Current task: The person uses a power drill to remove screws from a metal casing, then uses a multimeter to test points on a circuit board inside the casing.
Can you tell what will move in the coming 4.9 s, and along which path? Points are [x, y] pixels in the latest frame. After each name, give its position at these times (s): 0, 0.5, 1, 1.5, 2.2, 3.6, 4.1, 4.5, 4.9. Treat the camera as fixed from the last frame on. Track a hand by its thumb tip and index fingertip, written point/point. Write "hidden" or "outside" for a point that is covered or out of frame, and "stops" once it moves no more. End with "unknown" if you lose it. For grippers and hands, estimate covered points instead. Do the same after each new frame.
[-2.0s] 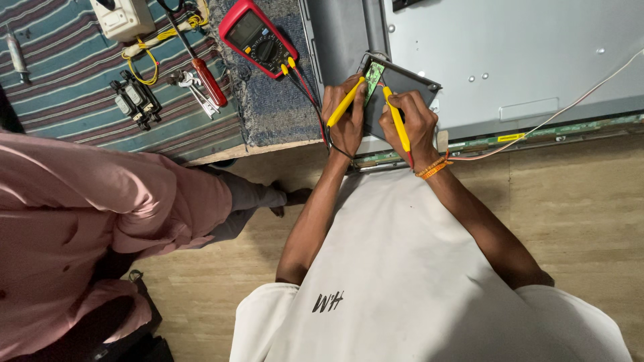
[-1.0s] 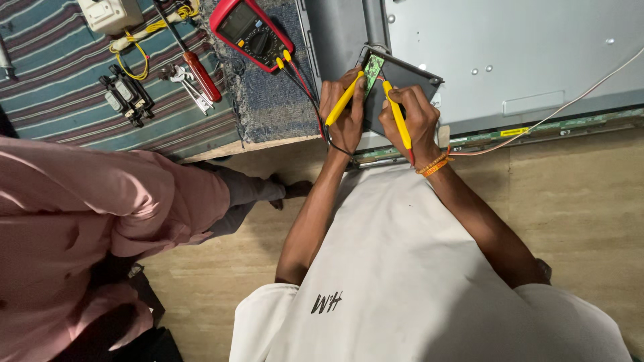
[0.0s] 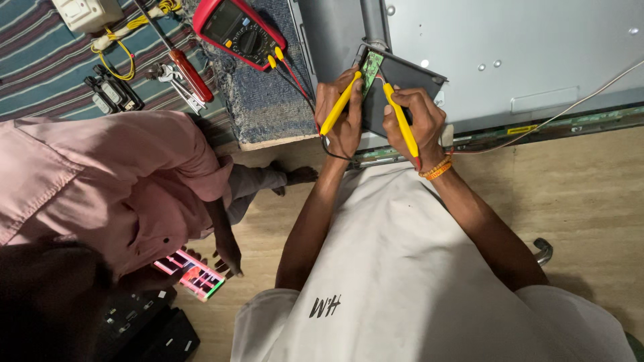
yellow multimeter probe with black lead: [339, 106] [338, 105] [338, 105] [326, 115] [329, 131] [346, 98] [348, 105] [349, 105] [338, 112]
yellow multimeter probe with red lead: [401, 121] [405, 123] [405, 123] [409, 124] [413, 130] [387, 95] [383, 91] [383, 90] [401, 105]
left hand: [357, 83]/[355, 76] [355, 82]/[354, 74] [355, 82]/[354, 74] [343, 93]/[340, 86] [347, 109]/[342, 99] [352, 82]/[342, 76] [351, 82]/[346, 81] [351, 84]/[346, 84] [342, 87]/[335, 80]
right hand: [391, 104]/[398, 97] [392, 106]/[400, 102] [393, 106]/[400, 103] [393, 111]/[403, 101] [401, 119]/[405, 110] [377, 94]/[378, 77] [379, 88]/[376, 81] [380, 85]/[376, 80] [378, 102]/[391, 92]

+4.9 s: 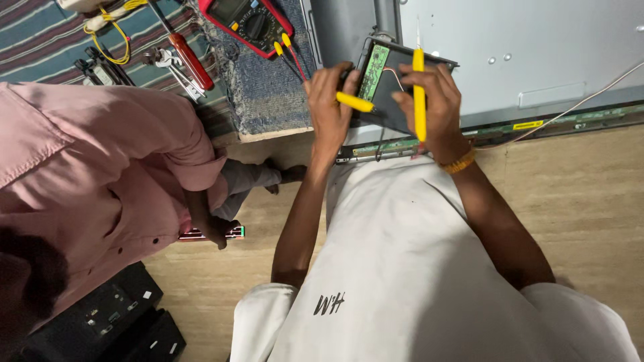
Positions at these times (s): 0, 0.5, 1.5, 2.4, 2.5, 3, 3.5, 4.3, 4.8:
yellow multimeter probe with black lead: [351, 101] [314, 132] [348, 107] [350, 102] [351, 102] [347, 107] [347, 107] [353, 105] [358, 100]
yellow multimeter probe with red lead: [419, 95] [439, 122] [430, 109] [422, 103] [421, 102] [426, 108] [426, 108] [422, 104] [413, 107]
left hand: [357, 74]/[350, 67] [329, 101]/[333, 95] [371, 85]/[365, 77] [372, 78]/[366, 70] [372, 79]/[366, 71] [369, 82]/[363, 76] [369, 82]/[365, 77] [376, 80]/[370, 74] [381, 77]/[375, 70]
right hand: [395, 91]/[409, 80] [421, 108]/[432, 96] [412, 88]/[423, 78] [404, 83]/[416, 76] [403, 82]/[415, 76] [406, 88]/[416, 82] [405, 87]/[415, 80] [403, 83]/[415, 77] [399, 89]/[409, 83]

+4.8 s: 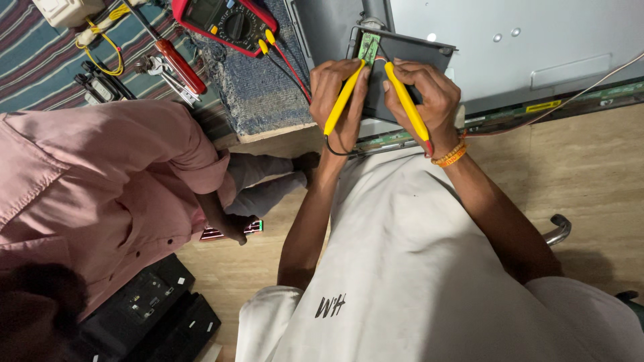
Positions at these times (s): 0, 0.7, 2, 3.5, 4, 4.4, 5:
yellow multimeter probe with black lead: [343, 99] [344, 101] [344, 100] [341, 101] [333, 98] [327, 78] [327, 78]
yellow multimeter probe with red lead: [406, 101] [400, 103] [402, 102] [404, 100] [417, 107] [420, 112] [412, 132]
left hand: [365, 72]/[358, 66] [366, 73]/[360, 68] [367, 70]/[361, 66] [364, 69]/[359, 68] [361, 61]/[355, 63] [361, 49]/[354, 51] [359, 51]/[354, 52]
right hand: [389, 81]/[399, 75] [383, 84]/[394, 78] [384, 82]/[395, 76] [387, 78]/[396, 71] [398, 84]/[408, 79] [396, 91]/[405, 88] [389, 121]/[394, 115]

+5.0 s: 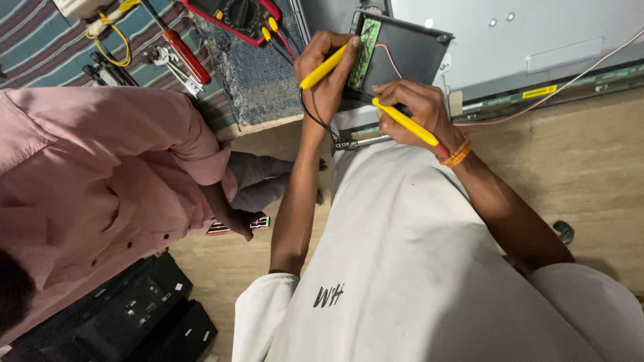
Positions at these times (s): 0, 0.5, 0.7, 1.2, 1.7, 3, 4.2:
yellow multimeter probe with black lead: [324, 67] [325, 68] [326, 69] [326, 66] [325, 68] [323, 68] [318, 91]
left hand: [354, 41]/[349, 43] [352, 41]/[349, 43] [354, 42]/[349, 44] [355, 39]/[351, 43] [353, 39]/[349, 43] [353, 41]/[349, 45] [344, 59]/[342, 65]

